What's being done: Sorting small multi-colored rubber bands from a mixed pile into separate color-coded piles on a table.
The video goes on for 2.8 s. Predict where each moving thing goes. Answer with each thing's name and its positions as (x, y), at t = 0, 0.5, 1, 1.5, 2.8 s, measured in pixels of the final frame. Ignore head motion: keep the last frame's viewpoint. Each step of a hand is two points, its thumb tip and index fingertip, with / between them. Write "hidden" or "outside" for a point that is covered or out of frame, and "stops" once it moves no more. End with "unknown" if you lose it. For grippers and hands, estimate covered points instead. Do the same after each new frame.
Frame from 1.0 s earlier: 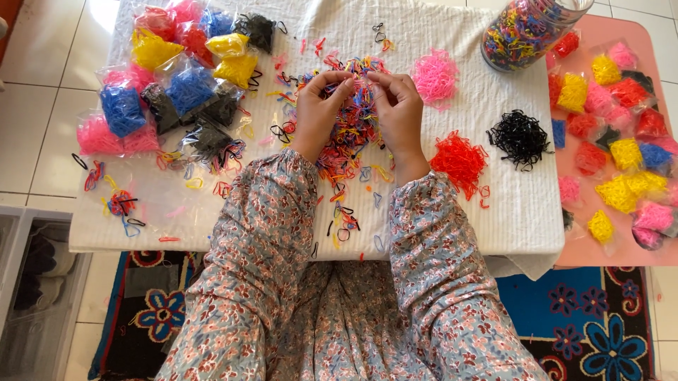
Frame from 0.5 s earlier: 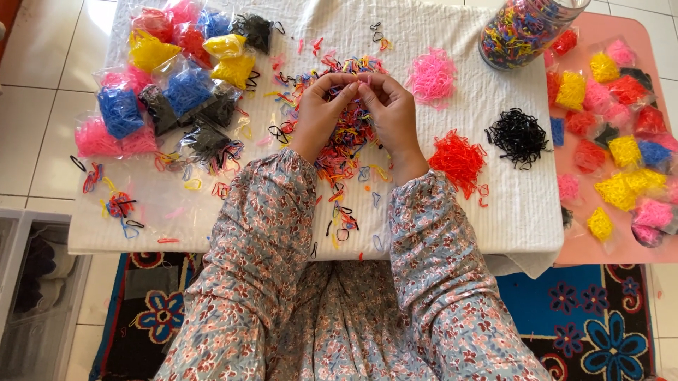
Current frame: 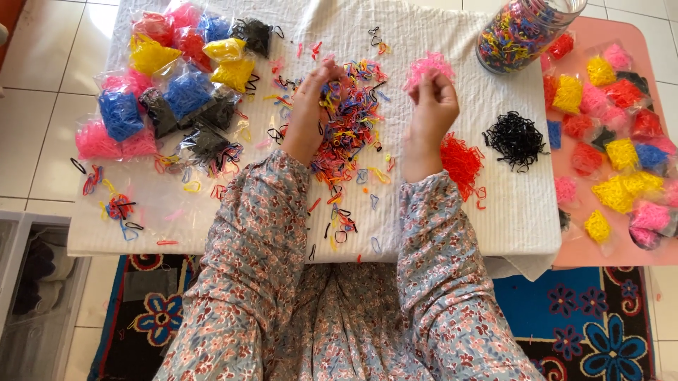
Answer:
small bunch of black rubber bands: (320, 125) (309, 107) (328, 121) (331, 125) (325, 126)
left hand: (325, 68)/(339, 64) (287, 62)/(328, 50) (325, 72)/(359, 69) (329, 75)/(360, 73) (340, 96)/(348, 62)
right hand: (427, 71)/(424, 71) (435, 81)/(445, 62) (350, 95)/(351, 82) (352, 94)/(355, 90) (354, 89)/(356, 86)

